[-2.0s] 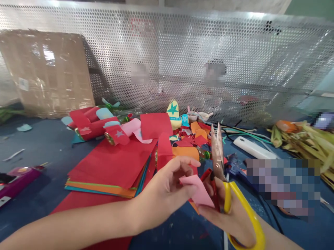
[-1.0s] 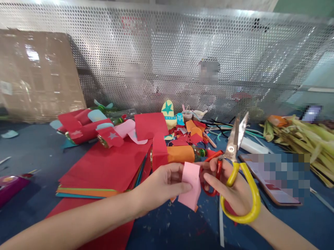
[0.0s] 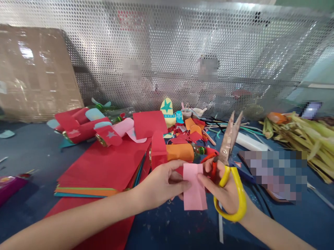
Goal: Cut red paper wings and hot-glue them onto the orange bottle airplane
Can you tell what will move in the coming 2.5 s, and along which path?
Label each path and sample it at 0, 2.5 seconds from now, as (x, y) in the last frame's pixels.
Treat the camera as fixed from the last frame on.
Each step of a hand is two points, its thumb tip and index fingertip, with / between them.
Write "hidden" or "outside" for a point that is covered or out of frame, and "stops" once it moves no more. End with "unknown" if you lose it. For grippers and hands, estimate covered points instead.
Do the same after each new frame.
small pink paper rectangle: (194, 187) (173, 149)
scissors with yellow and red handles: (224, 163) (205, 189)
left hand: (194, 186)/(191, 176) (172, 147)/(165, 157)
right hand: (198, 171)/(208, 172) (188, 218)/(190, 202)

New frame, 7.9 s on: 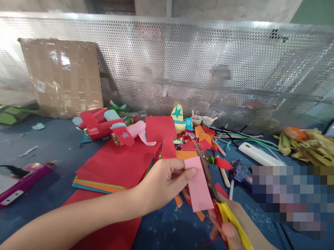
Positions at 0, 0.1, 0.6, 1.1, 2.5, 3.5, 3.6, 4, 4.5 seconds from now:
small pink paper rectangle: (198, 183) (198, 184) (194, 190) (209, 235) (187, 156) (188, 163) stops
scissors with yellow and red handles: hidden (218, 195) (230, 148) (217, 146) (220, 148) stops
orange bottle airplane with red wings: (183, 156) (183, 156) (183, 156) (183, 156) (183, 156) (186, 170) stops
left hand: (197, 171)/(188, 187) (197, 170)/(190, 188) (196, 189)/(198, 185) (194, 219)/(210, 235) unknown

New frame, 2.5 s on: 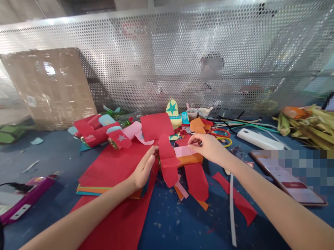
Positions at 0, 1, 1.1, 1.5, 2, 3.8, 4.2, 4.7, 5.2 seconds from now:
small pink paper rectangle: (184, 151) (185, 157) (185, 157) (184, 156) (184, 156) (188, 152) (191, 162) (192, 171) (203, 197)
orange bottle airplane with red wings: (182, 158) (182, 164) (182, 164) (180, 164) (180, 164) (184, 161) (183, 166) (184, 169) (180, 167)
blue hot glue gun: hidden hidden hidden hidden hidden hidden (218, 170) (216, 173) (223, 181)
right hand: (192, 146)/(189, 147) (190, 152)/(193, 153) (190, 152)/(193, 153) (191, 152)/(191, 153) (191, 153)/(190, 153) unknown

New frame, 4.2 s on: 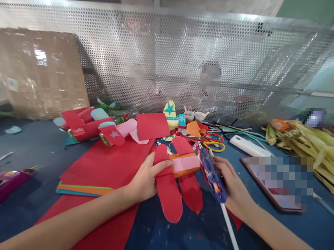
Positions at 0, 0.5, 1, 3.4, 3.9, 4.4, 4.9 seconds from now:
small pink paper rectangle: (186, 164) (188, 173) (199, 200) stops
orange bottle airplane with red wings: (178, 167) (180, 168) (177, 163) (185, 168) stops
blue hot glue gun: (211, 174) (208, 178) (214, 189) (217, 200) (218, 200) (223, 195) (226, 190)
left hand: (170, 178)/(173, 162) (172, 179)/(178, 162) (167, 171)/(169, 149) (170, 183)/(176, 173) (170, 184)/(179, 174) (171, 184)/(176, 171) (169, 182)/(177, 173)
right hand: (211, 176)/(208, 169) (211, 179)/(206, 173) (211, 188)/(210, 184) (205, 202)/(205, 184) (205, 199)/(204, 184) (215, 193)/(204, 184) (217, 192)/(209, 189)

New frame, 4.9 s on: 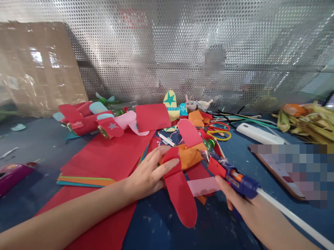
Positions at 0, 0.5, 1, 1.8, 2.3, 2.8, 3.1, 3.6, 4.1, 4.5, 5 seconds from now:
small pink paper rectangle: (204, 186) (204, 186) (204, 186) (204, 186) (204, 186) (201, 182) (201, 147) (183, 145) stops
orange bottle airplane with red wings: (184, 158) (183, 158) (184, 157) (180, 150) stops
blue hot glue gun: (232, 177) (233, 175) (240, 171) (247, 156) (238, 170) stops
left hand: (169, 172)/(177, 162) (166, 171)/(178, 161) (166, 171)/(177, 161) (164, 161)/(168, 139) (168, 166)/(164, 133) (168, 167)/(163, 133) (169, 168)/(163, 133) (168, 166)/(163, 134) (166, 164)/(170, 144) (165, 164)/(173, 150) (164, 164)/(173, 150)
right hand: (221, 181)/(213, 178) (222, 182)/(221, 193) (222, 171)/(240, 207) (247, 165)/(247, 160) (211, 177)/(204, 169) (212, 173)/(206, 177) (207, 145)/(204, 140) (192, 141)/(195, 135) (190, 141)/(193, 135) (190, 142)/(193, 136) (192, 138)/(197, 133)

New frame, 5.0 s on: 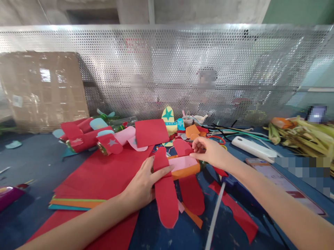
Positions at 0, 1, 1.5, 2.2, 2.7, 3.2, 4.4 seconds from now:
small pink paper rectangle: (183, 163) (177, 167) (174, 168) (176, 166) (178, 166) (179, 165) (180, 155)
orange bottle airplane with red wings: (177, 168) (177, 170) (176, 169) (177, 169) (178, 168) (178, 167) (177, 160)
left hand: (164, 181)/(173, 166) (165, 181)/(171, 161) (166, 181)/(172, 164) (165, 182)/(176, 168) (166, 181)/(172, 159) (164, 181)/(169, 158) (164, 167)/(161, 145)
right hand: (191, 154)/(195, 149) (184, 165)/(178, 160) (182, 168)/(175, 163) (186, 163)/(183, 162) (190, 161)/(186, 157) (191, 161)/(189, 159) (244, 189)/(239, 180)

